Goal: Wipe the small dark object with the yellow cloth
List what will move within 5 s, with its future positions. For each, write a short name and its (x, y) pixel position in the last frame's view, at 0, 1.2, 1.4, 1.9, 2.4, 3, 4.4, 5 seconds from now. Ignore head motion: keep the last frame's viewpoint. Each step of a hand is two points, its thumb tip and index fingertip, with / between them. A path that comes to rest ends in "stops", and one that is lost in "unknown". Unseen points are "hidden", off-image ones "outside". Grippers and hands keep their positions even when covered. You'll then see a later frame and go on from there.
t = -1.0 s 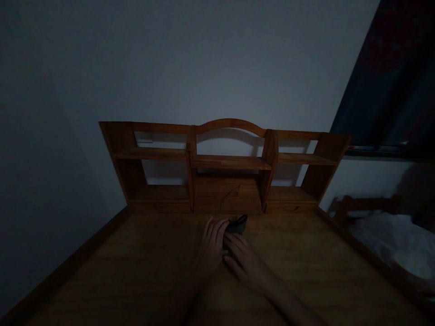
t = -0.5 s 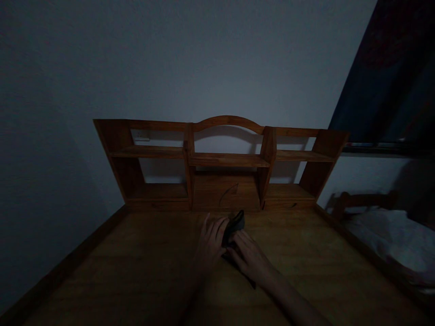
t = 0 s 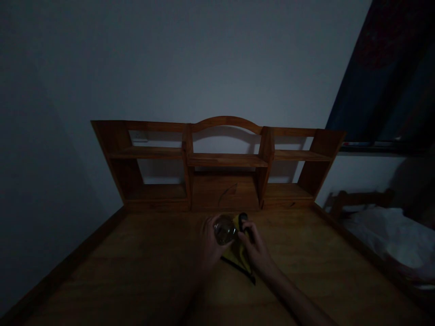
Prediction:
left hand: (229, 236)/(220, 216) (233, 245)/(224, 220) (230, 243)/(221, 220) (234, 245)/(226, 221) (237, 250)/(226, 222) (234, 249)/(226, 224) (231, 244)/(222, 222) (233, 250)/(225, 222)
right hand: (243, 234)/(242, 230) (241, 239)/(236, 223) (239, 242)/(235, 225) (238, 244)/(235, 223) (237, 247)/(234, 225) (242, 253)/(235, 236) (239, 244)/(233, 225) (239, 246)/(234, 226)

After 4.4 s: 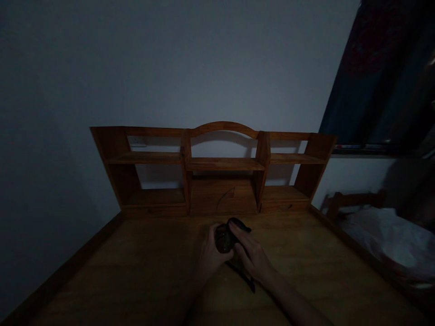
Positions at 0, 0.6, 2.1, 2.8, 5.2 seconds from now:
yellow and dark gray cloth: (238, 256) (238, 258) (234, 249) (230, 245) (238, 253)
left hand: (230, 248)/(220, 226) (231, 254)/(224, 226) (231, 247)/(221, 221) (226, 236)/(218, 220) unknown
right hand: (237, 247)/(232, 228) (238, 249)/(232, 230) (234, 251)/(229, 230) (230, 258)/(224, 237) (235, 246)/(228, 229)

